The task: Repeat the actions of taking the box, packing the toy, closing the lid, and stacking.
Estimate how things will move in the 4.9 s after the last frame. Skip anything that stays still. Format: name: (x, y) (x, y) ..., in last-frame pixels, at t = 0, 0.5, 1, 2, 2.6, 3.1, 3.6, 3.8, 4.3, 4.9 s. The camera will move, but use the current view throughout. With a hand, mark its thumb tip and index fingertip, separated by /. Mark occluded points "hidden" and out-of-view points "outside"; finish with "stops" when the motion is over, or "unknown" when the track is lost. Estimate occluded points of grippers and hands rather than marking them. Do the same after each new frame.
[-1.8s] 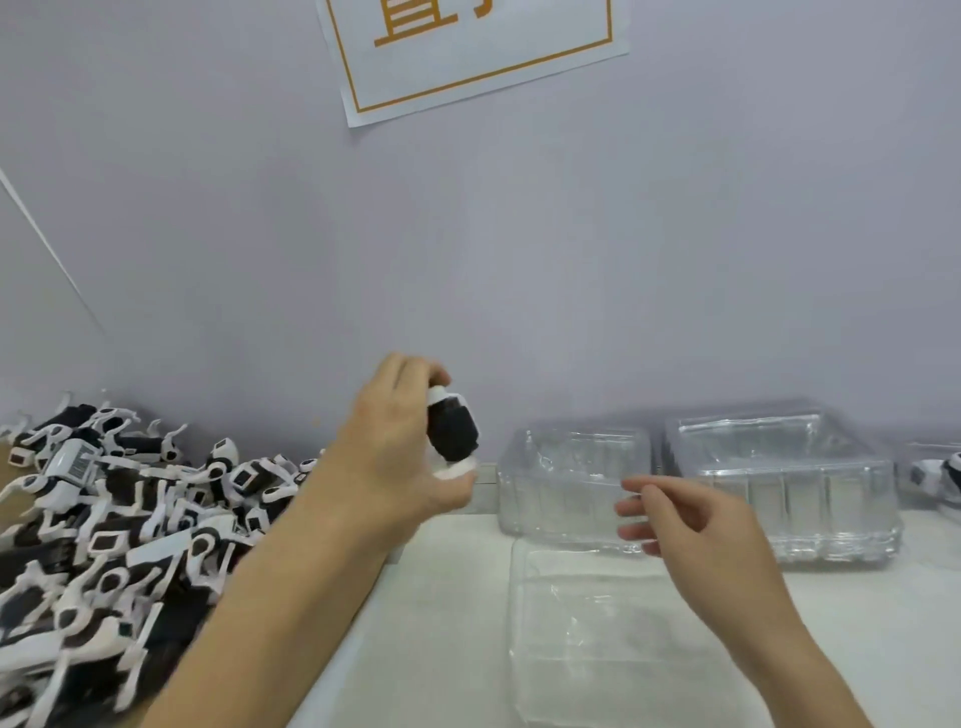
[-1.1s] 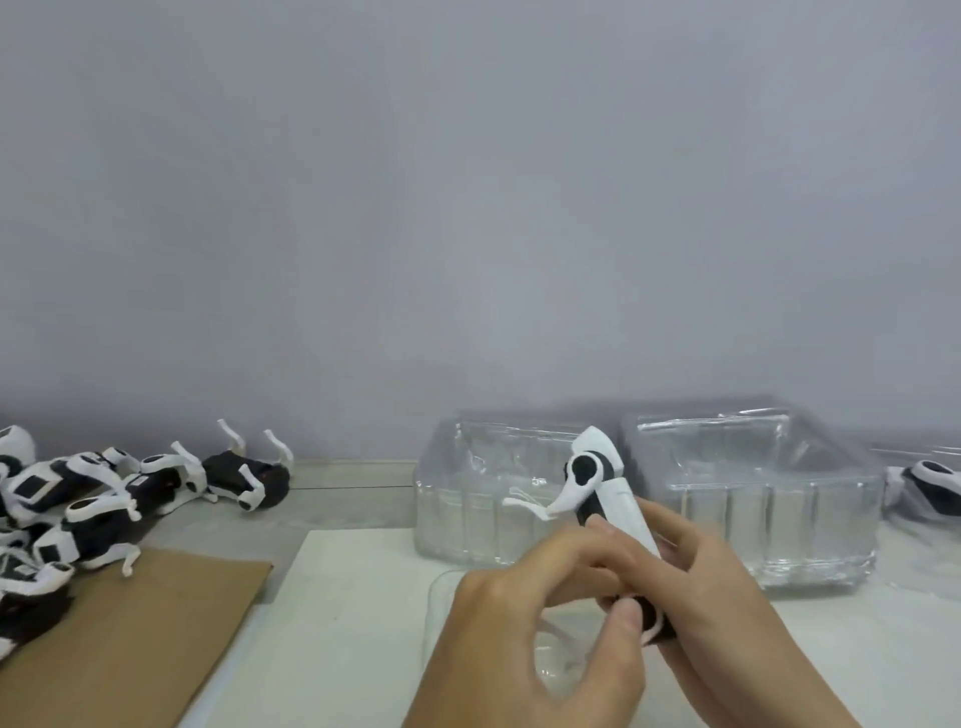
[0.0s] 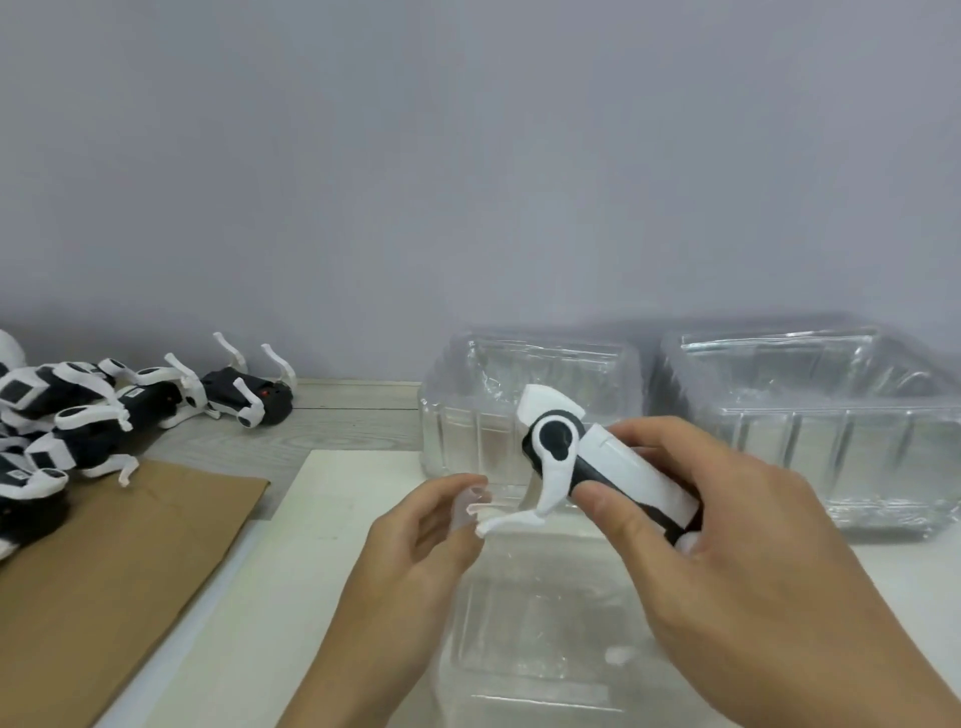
black and white robot dog toy: (616, 477) (579, 546) (577, 552) (573, 558) (574, 561) (574, 562) (572, 564) (570, 567) (567, 570) (559, 584)
clear plastic blister tray: (556, 623) (561, 610) (568, 614) (570, 617) (571, 620) (571, 618) (573, 617) (575, 617) (578, 616) (589, 615)
left hand: (482, 521)/(498, 492) (478, 525)/(499, 474) (484, 519)/(502, 497) (479, 493)/(501, 479) (491, 497)/(497, 467) (503, 503)/(503, 471) (498, 520)/(503, 487) (504, 526)/(502, 487) (491, 542)/(502, 484) (497, 538)/(506, 487)
right hand: (578, 505)/(579, 463) (551, 544)/(534, 526) (567, 580)/(531, 523) (553, 566)/(500, 518) (553, 572)/(503, 524) (550, 567)/(500, 514) (546, 565)/(504, 519) (548, 568)/(507, 522) (545, 579)/(487, 523) (473, 574)/(468, 534)

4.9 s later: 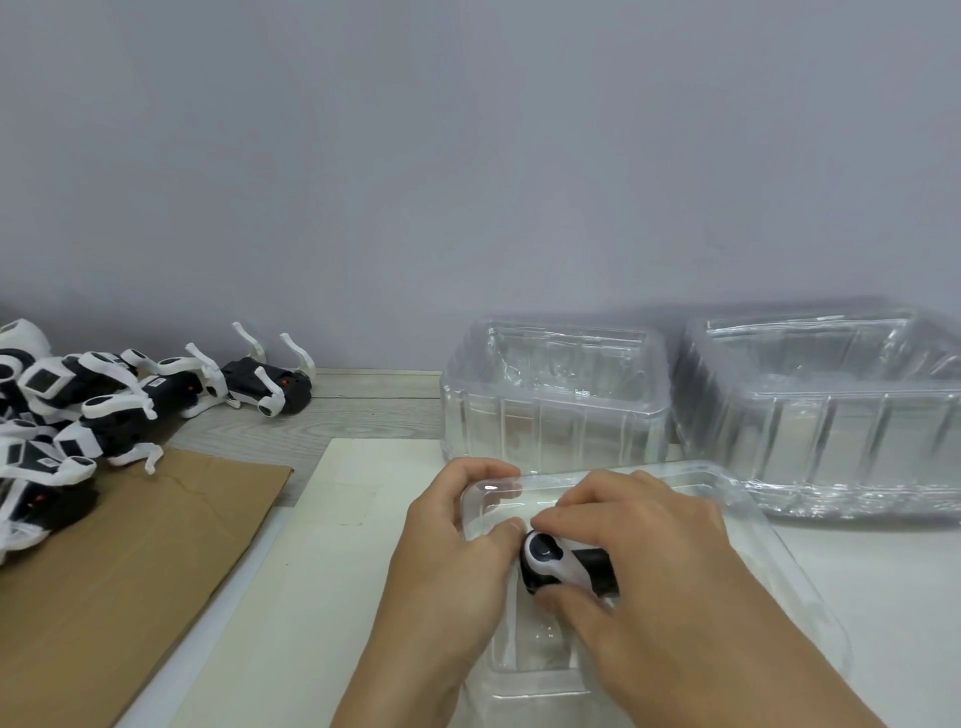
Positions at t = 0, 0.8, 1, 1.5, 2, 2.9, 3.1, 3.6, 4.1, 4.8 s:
black and white robot dog toy: (592, 567) (589, 567) (611, 559) (617, 561) (590, 556) (586, 554) (583, 555) (563, 558) (571, 573) (583, 569)
clear plastic blister tray: (616, 600) (623, 600) (609, 601) (622, 602) (564, 597) (567, 598) (563, 600) (574, 600) (611, 596) (590, 603)
left hand: (524, 524)/(534, 472) (515, 528)/(537, 473) (512, 527)/(534, 471) (518, 479)/(566, 438) (643, 553)/(665, 508) (601, 533)/(610, 491) (587, 527)/(604, 490) (571, 552)/(540, 535) (516, 474)/(527, 467) (528, 494)/(545, 489)
right hand: (505, 558)/(498, 518) (520, 543)/(507, 532) (566, 519)/(556, 505) (653, 548)/(660, 540) (623, 560)/(603, 527) (596, 533)/(594, 515) (596, 531)/(606, 525) (590, 535)/(613, 522) (495, 545)/(486, 505) (571, 505)/(564, 499)

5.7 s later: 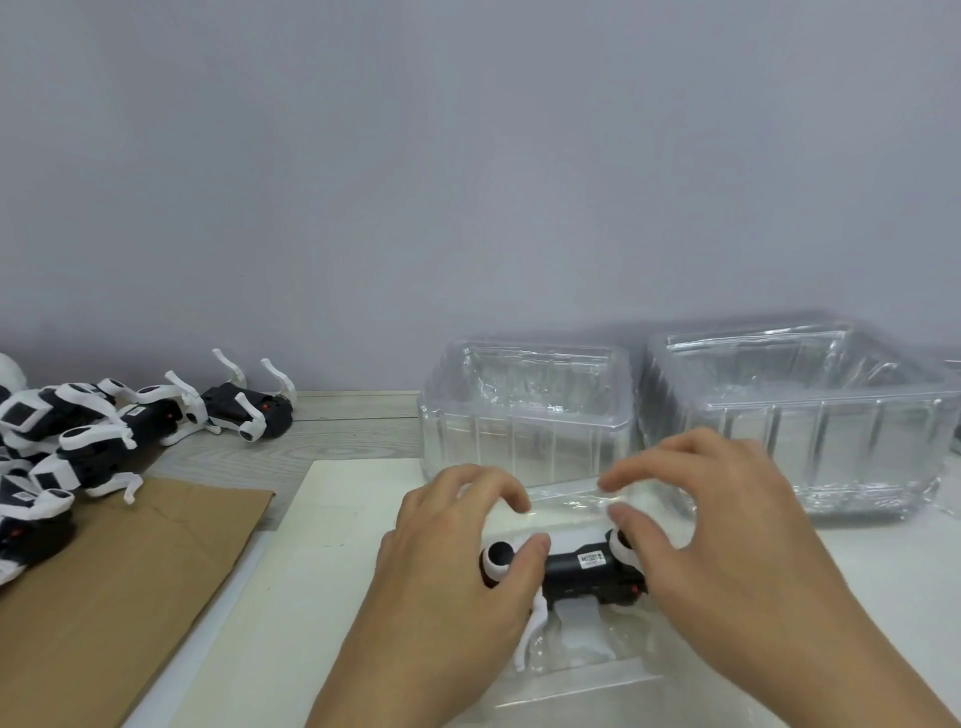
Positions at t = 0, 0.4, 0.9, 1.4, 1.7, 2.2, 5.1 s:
black and white robot dog toy: (568, 570) (561, 576) (571, 577) (578, 574) (592, 505) (537, 424) (451, 384)
clear plastic blister tray: (571, 608) (570, 606) (581, 599) (589, 601) (596, 535) (544, 444) (432, 416)
left hand: (550, 525)/(536, 509) (485, 522)/(474, 505) (666, 654)/(607, 488) (639, 704)/(603, 497) (653, 697)/(628, 458) (594, 569)/(555, 411) (316, 416)/(448, 414)
right hand: (599, 501)/(591, 497) (614, 502)/(630, 457) (646, 485)/(620, 480) (647, 480)/(626, 469) (672, 438)/(663, 383) (613, 484)/(643, 382) (631, 428)/(613, 373)

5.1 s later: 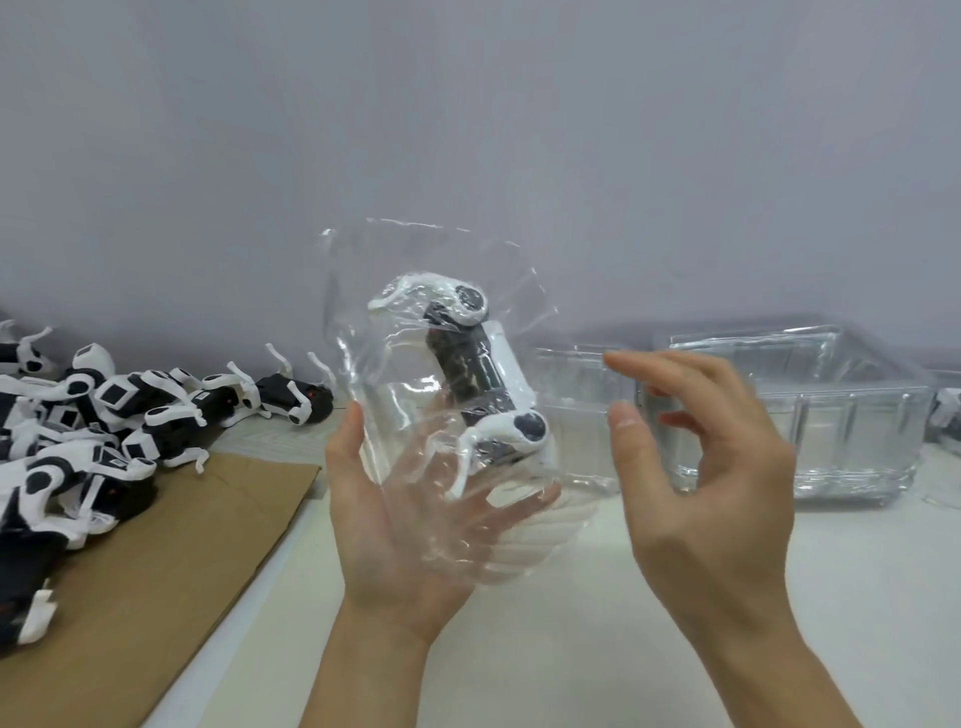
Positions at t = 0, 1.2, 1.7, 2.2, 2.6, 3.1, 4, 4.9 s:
black and white robot dog toy: (475, 372) (541, 421) (557, 429) (549, 418) (556, 484) (606, 536) (606, 536) hidden
clear plastic blister tray: (458, 398) (514, 438) (532, 450) (538, 450) (568, 520) (613, 576) (613, 576) hidden
left hand: (368, 393)/(471, 398) (452, 415)/(528, 413) (471, 436)/(542, 426) (496, 417)/(534, 396) (623, 600)/(583, 454) (622, 508)/(567, 447) (435, 460)/(461, 454) (454, 466)/(478, 460)
right hand: (616, 404)/(602, 360) (578, 389)/(581, 325) (581, 384)/(600, 353) (636, 375)/(621, 349) (721, 348)/(669, 379) (696, 489)/(676, 442) (490, 513)/(493, 466) (580, 492)/(598, 388)

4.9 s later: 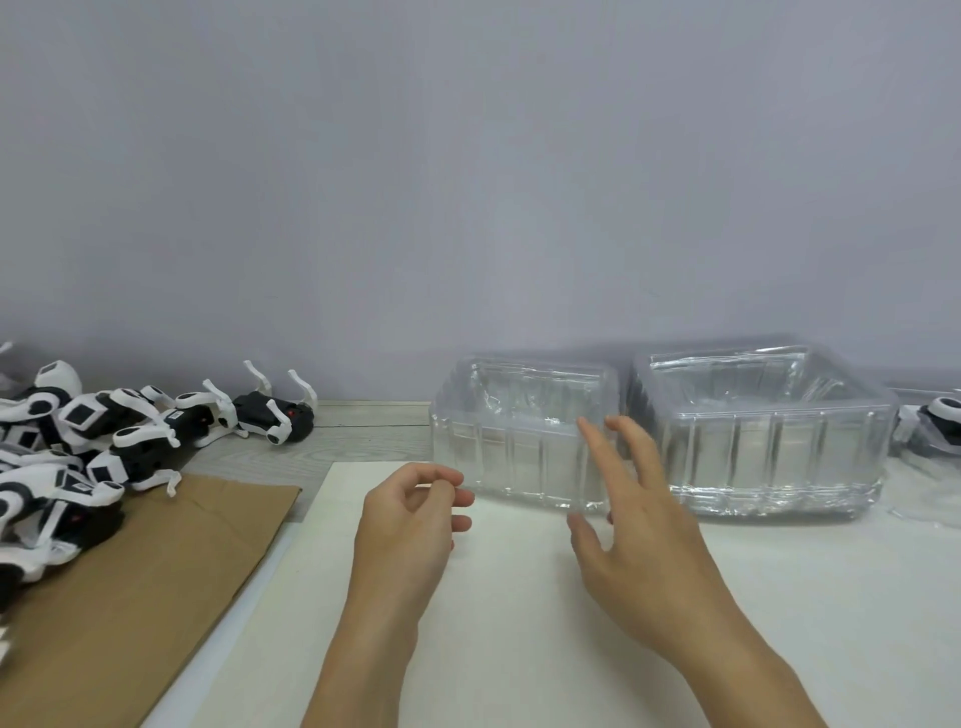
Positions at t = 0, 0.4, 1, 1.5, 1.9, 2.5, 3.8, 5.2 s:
smaller stack of clear plastic trays: (527, 431) (523, 461) (514, 405) (490, 412) (491, 411) (419, 416) (468, 434) (468, 434)
clear plastic blister tray: hidden hidden hidden hidden hidden (613, 356) (544, 588) (534, 586)
left hand: (440, 486)/(465, 479) (424, 493)/(452, 496) (512, 450)/(499, 449) (475, 460)/(484, 467) (470, 460)/(483, 462) (382, 477)/(400, 470) (371, 483)/(394, 477) (269, 416)/(255, 426)
right hand: (567, 511)/(584, 407) (566, 492)/(572, 470) (564, 463)/(570, 466) (556, 469)/(556, 469) (560, 470)/(561, 468) (661, 427)/(644, 430) (616, 493)/(636, 536) (604, 481)/(585, 484)

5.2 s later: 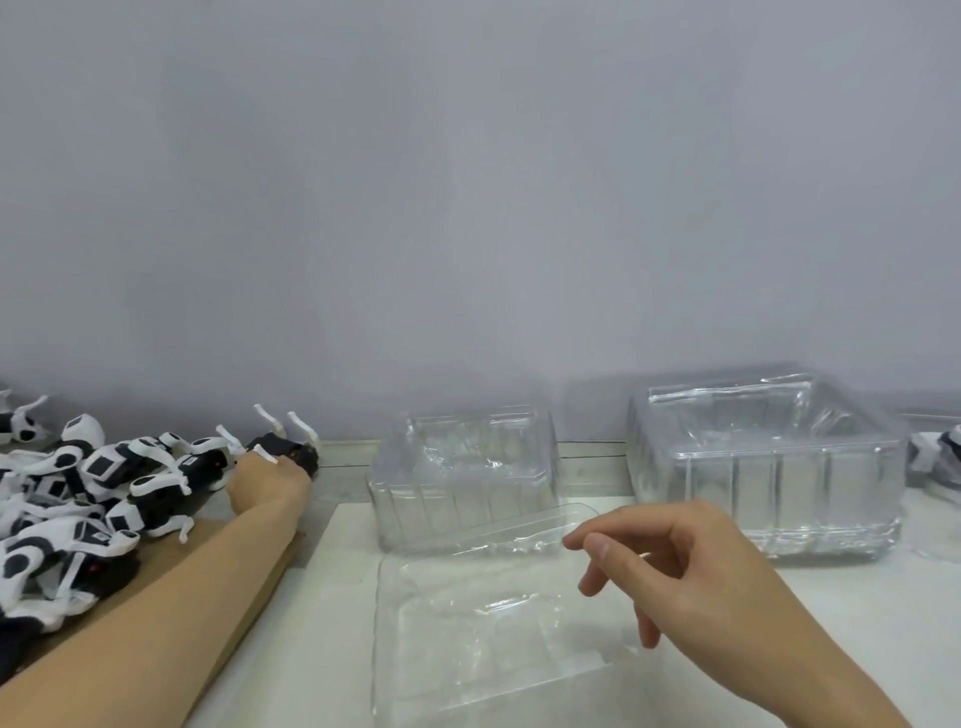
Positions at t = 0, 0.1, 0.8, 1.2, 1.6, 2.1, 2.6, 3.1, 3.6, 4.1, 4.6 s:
clear plastic blister tray: (518, 630) (518, 630) (518, 630) (518, 630) (518, 630) (496, 658) (488, 655) (489, 654) (486, 653) (490, 653) (498, 651)
black and white robot dog toy: (281, 455) (282, 449) (483, 431) (540, 441) (519, 479) (487, 582) (493, 578) (497, 580) (491, 584) (490, 587) (495, 603)
left hand: (276, 460)/(264, 469) (265, 459)/(247, 468) (429, 486)/(457, 476) (516, 555)/(514, 493) (406, 536)/(426, 515) (434, 553)/(461, 541) (437, 531)/(467, 528) (440, 535)/(462, 516) (438, 540)/(456, 520) (437, 539)/(455, 527) (441, 577)/(462, 538)
right hand: (584, 535)/(561, 540) (588, 530)/(565, 540) (568, 463)/(516, 479) (563, 459)/(539, 452) (571, 505)/(536, 462) (522, 578)/(482, 542) (513, 579)/(483, 540) (517, 582)/(487, 546) (515, 585)/(491, 567) (514, 583)/(491, 562) (507, 589)/(490, 562)

